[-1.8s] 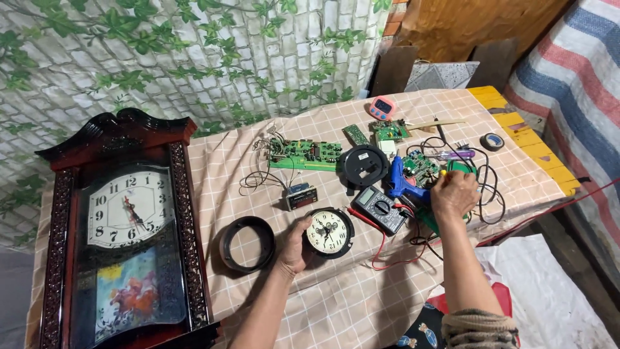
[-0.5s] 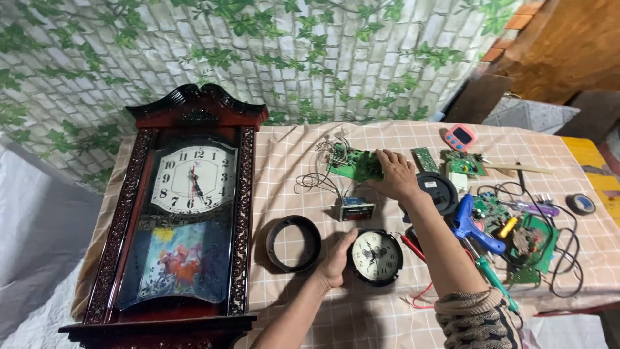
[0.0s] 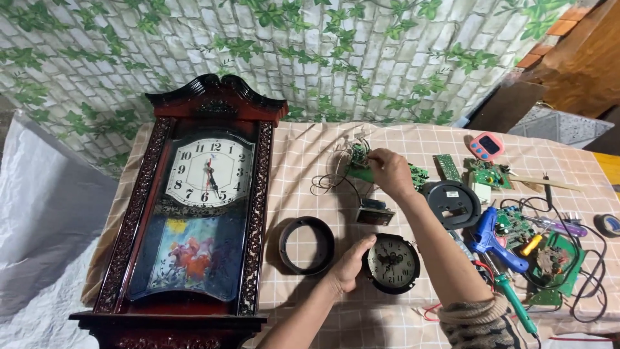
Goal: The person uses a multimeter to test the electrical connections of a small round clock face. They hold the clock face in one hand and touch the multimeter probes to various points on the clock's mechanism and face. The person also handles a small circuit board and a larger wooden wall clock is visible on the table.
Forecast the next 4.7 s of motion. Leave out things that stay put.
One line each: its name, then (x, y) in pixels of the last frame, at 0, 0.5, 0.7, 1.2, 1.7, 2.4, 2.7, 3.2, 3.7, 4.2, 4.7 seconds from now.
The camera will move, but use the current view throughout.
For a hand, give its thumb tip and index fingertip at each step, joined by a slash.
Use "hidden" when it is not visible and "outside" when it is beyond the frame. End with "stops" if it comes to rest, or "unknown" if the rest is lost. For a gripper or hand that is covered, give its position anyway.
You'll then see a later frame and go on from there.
small black display module: (374, 213) (374, 213) (374, 213) (381, 213) (385, 214) (391, 219) (387, 217) (385, 218) (387, 213) stops
left hand: (369, 241)/(377, 236) (373, 241)/(379, 235) (371, 241)/(381, 236) (373, 236)/(380, 244) (370, 231)/(379, 243) (379, 237)/(382, 231) (378, 237)/(383, 233) (376, 238)/(374, 232) (367, 244)/(366, 225) (354, 140)/(340, 129) (370, 144)/(361, 134)
right hand: (372, 163)/(365, 160) (376, 166)/(367, 165) (355, 169)/(354, 167) (380, 178)/(380, 176) (405, 183)/(400, 177) (412, 225)/(404, 214) (412, 231)/(401, 225) (406, 194)/(421, 171) (388, 212)/(389, 201) (392, 221)/(393, 202) (395, 222)/(395, 209)

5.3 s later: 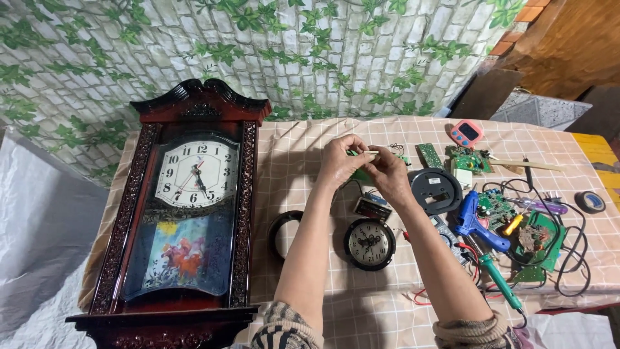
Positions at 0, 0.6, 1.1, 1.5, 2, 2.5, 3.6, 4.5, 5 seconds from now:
long green circuit board with wires: (373, 163) (374, 160) (374, 157) (384, 164) (390, 167) (388, 170) (382, 173) stops
left hand: (371, 155)/(367, 148) (352, 154)/(348, 142) (337, 160)/(340, 142) (346, 169)/(350, 152) (347, 177)/(358, 162) (349, 177)/(361, 160) (355, 208)/(352, 196) (355, 210)/(355, 203) (355, 213)/(355, 204)
right hand: (362, 164)/(364, 148) (361, 156)/(354, 146) (358, 176)/(349, 168) (376, 188)/(363, 179) (375, 186)/(371, 183) (379, 188)/(378, 178) (382, 195)/(378, 190) (389, 206)/(381, 186) (403, 234)/(406, 214)

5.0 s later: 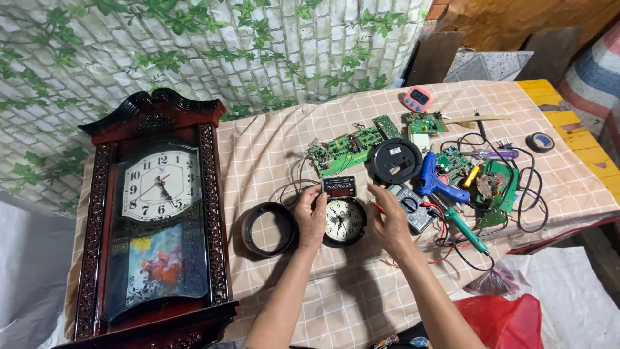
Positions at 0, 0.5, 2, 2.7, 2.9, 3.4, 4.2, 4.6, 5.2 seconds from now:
red multimeter probe: (379, 208) (379, 208) (357, 229) (356, 229) (357, 226) (354, 226) stops
left hand: (324, 193)/(322, 185) (324, 194)/(322, 188) (323, 194)/(322, 188) (322, 195)/(321, 189) (322, 195)/(321, 189) (323, 195)/(322, 189) (351, 233)/(314, 193) (356, 248)/(318, 197) (356, 250)/(320, 196)
right hand: (371, 204)/(370, 184) (419, 242)/(418, 235) (365, 235)/(363, 230) (365, 234)/(363, 230) (366, 232)/(364, 229) (365, 233)/(360, 229) (365, 230)/(362, 228) stops

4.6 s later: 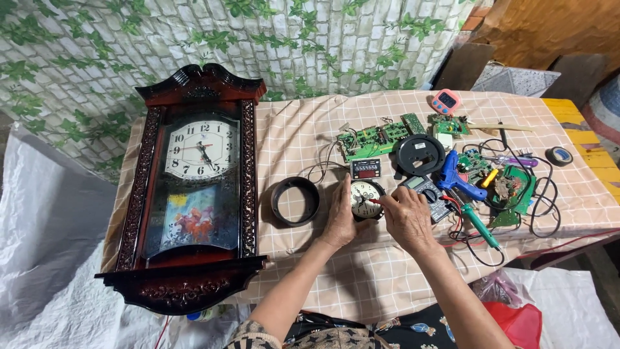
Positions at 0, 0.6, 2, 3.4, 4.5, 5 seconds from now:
red multimeter probe: (376, 202) (375, 203) (374, 204) (386, 212) (372, 212) (385, 196)
right hand: (384, 207)/(382, 206) (385, 207)/(383, 205) (376, 208)/(383, 207) (392, 217)/(391, 214) (381, 217)/(382, 214) (394, 205)/(393, 200)

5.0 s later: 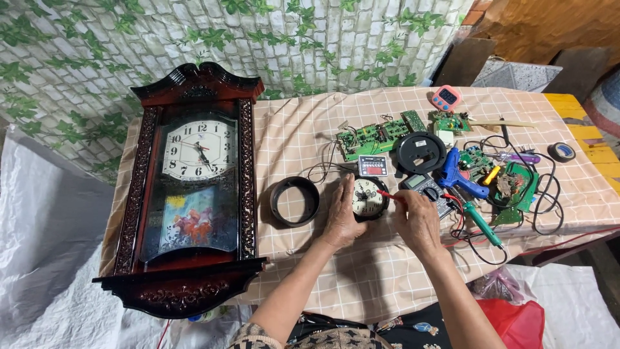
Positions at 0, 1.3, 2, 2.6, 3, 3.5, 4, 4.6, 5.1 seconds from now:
small round clock with cream face: (367, 198) (372, 202) (375, 197) (381, 192) (376, 198) stops
red multimeter probe: (387, 195) (383, 150) (387, 175) (410, 184) (402, 199) (393, 203) (388, 203) stops
left hand: (369, 224)/(353, 174) (367, 225)/(367, 167) (365, 219)/(383, 162) (375, 206)/(357, 173) (362, 204)/(358, 177) (366, 198)/(358, 173) (369, 202)/(358, 171) (374, 214)/(359, 171) (373, 214)/(360, 172)
right hand: (396, 203)/(394, 198) (386, 155)/(389, 150) (391, 182)/(393, 179) (403, 193)/(406, 192) (403, 205)/(406, 202) (401, 215)/(398, 209) (399, 214)/(396, 208) stops

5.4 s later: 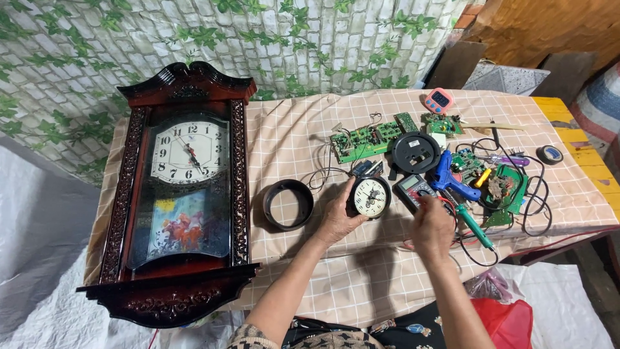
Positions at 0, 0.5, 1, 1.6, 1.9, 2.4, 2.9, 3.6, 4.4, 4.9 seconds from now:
red multimeter probe: (423, 195) (423, 189) (420, 187) (424, 188) (392, 204) (381, 202) stops
right hand: (419, 208)/(419, 201) (421, 197)/(431, 200) (421, 194)/(429, 199) (425, 197)/(429, 196) (402, 212)/(399, 206) (391, 210)/(389, 204) (390, 209)/(388, 204) (389, 209)/(387, 203) (384, 205)/(388, 204) (384, 205)/(384, 204)

